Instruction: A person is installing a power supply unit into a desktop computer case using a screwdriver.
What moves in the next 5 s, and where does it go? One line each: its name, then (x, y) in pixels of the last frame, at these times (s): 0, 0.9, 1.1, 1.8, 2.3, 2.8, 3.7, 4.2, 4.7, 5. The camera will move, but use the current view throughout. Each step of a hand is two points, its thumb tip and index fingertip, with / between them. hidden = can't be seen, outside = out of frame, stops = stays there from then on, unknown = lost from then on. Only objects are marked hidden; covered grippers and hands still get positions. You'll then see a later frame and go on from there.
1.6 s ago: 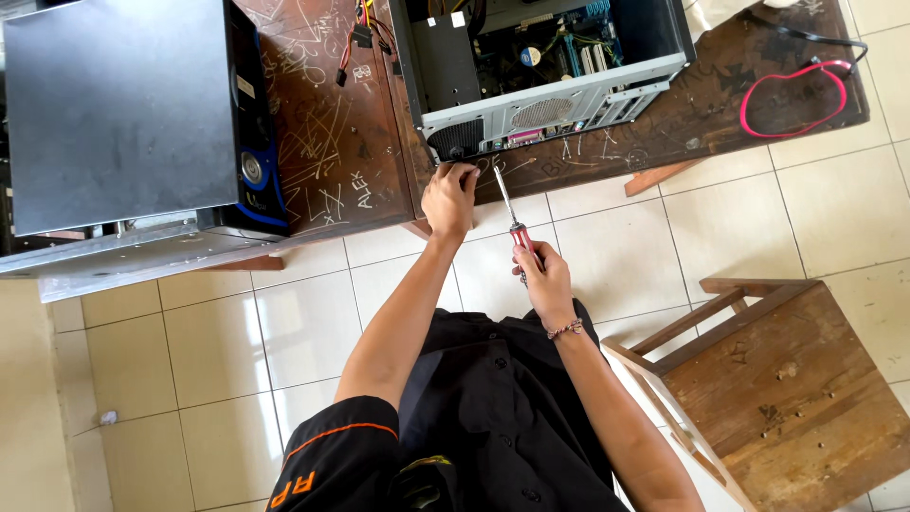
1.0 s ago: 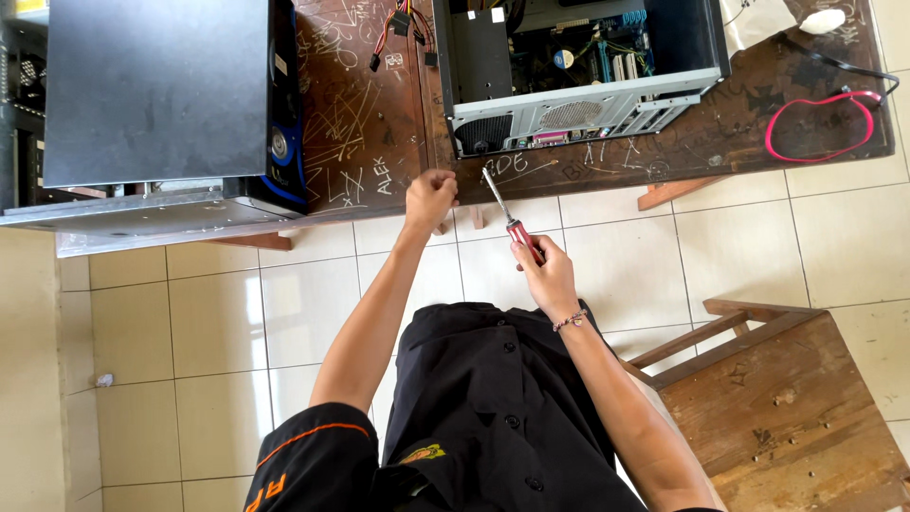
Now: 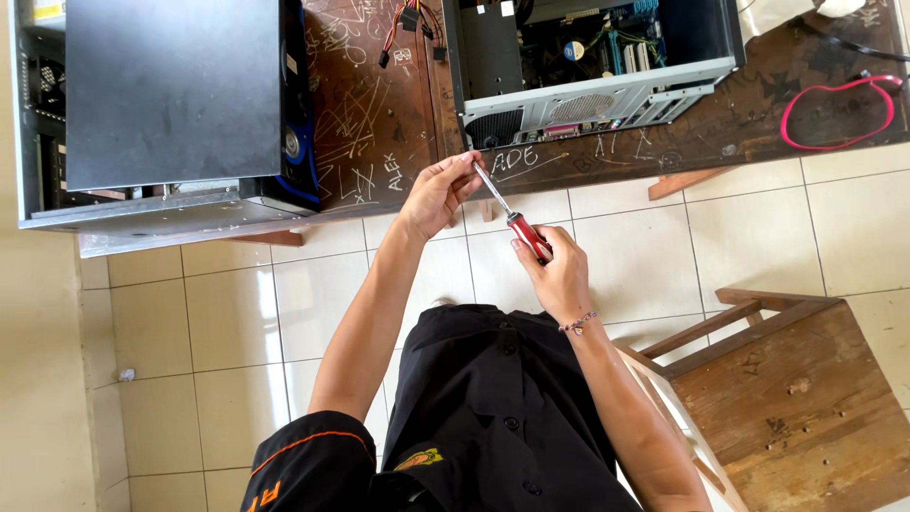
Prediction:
red striped-handle screwdriver: (518, 223) (497, 197) (494, 195) (490, 196) (489, 197) (486, 198) (489, 201) (489, 209) stops
small metal screw: (473, 159) (475, 115) (477, 113) (477, 115) (479, 120) (482, 123) hidden hidden hidden hidden
left hand: (469, 155)/(479, 153) (474, 118)/(479, 119) (476, 115)/(480, 119) (474, 115)/(477, 124) (478, 122)/(488, 124) (484, 123)/(490, 130) (431, 80)/(430, 93) (503, 34)/(482, 19) stops
right hand: (515, 243)/(529, 230) (489, 216)/(505, 214) (488, 216)/(495, 221) (486, 205)/(476, 218) (496, 199)/(468, 210) (465, 225)/(499, 209) (483, 225)/(494, 218) (493, 231)/(483, 236) (490, 234)/(468, 228) (477, 241)/(490, 238)

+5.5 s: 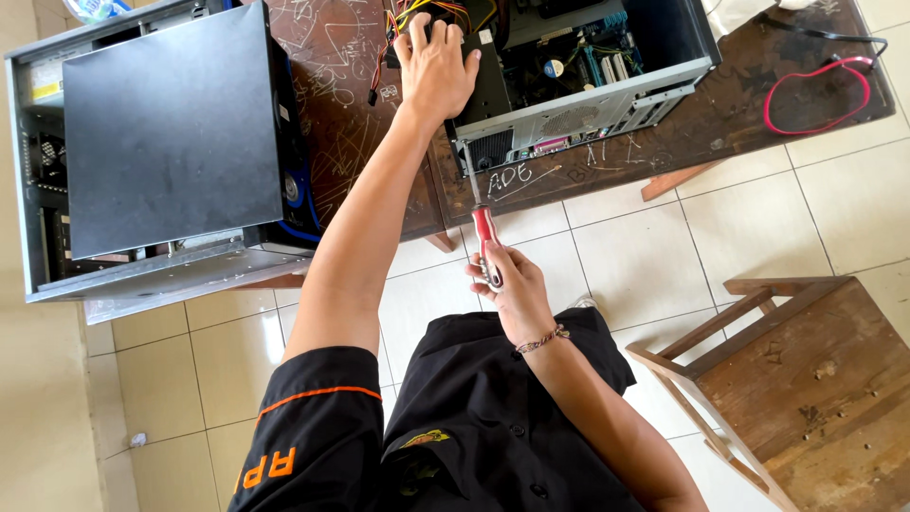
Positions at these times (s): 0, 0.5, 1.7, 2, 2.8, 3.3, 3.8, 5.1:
red striped-handle screwdriver: (481, 218) (490, 218) (484, 215) (490, 210) (490, 210) (488, 205) stops
left hand: (478, 51)/(455, 42) (455, 50)/(457, 37) (450, 45)/(450, 38) (451, 45)/(450, 36) (452, 45)/(451, 38) (452, 41)/(450, 38) (456, 42)/(453, 36) (461, 34)/(456, 29)
right hand: (489, 244)/(482, 250) (504, 244)/(496, 248) (507, 238)/(474, 243) (493, 241)/(491, 235) (498, 239)/(492, 240) (491, 229)/(490, 232) (500, 228)/(488, 230) (489, 228)/(488, 222)

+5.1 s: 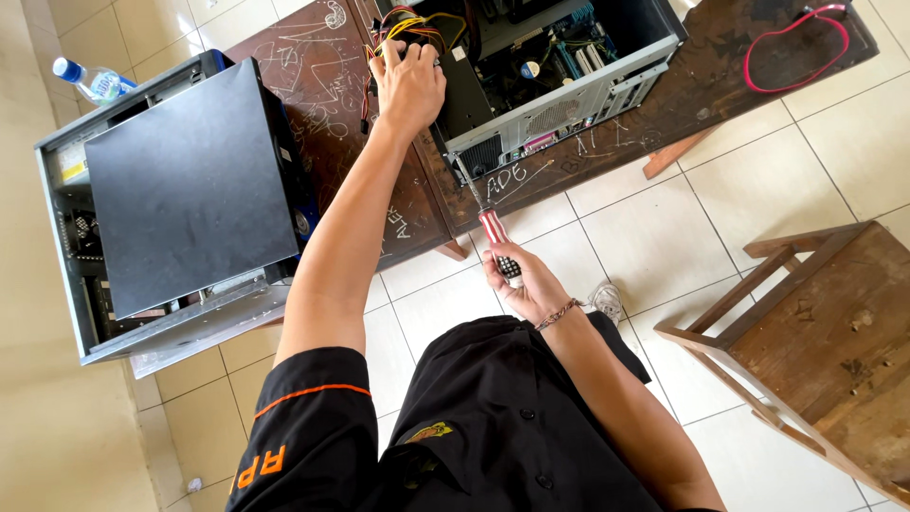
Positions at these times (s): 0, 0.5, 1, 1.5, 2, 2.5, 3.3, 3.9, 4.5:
red striped-handle screwdriver: (489, 220) (487, 220) (487, 221) (486, 223) (490, 220) (490, 223) (491, 223) (571, 227) (641, 196)
left hand: (436, 68)/(431, 63) (436, 67)/(434, 62) (435, 69)/(431, 65) (437, 69)/(432, 66) (435, 69)/(431, 69) (436, 69)/(434, 69) (438, 69)/(433, 67) (473, 61)/(448, 58) (494, 128)/(496, 120)
right hand: (490, 247)/(489, 240) (500, 232)/(486, 247) (486, 252)/(497, 246) (494, 250)/(488, 248) (513, 237)/(484, 247) (505, 244)/(491, 247) (518, 235)/(490, 259) (597, 243)/(565, 258) (669, 216)/(643, 220)

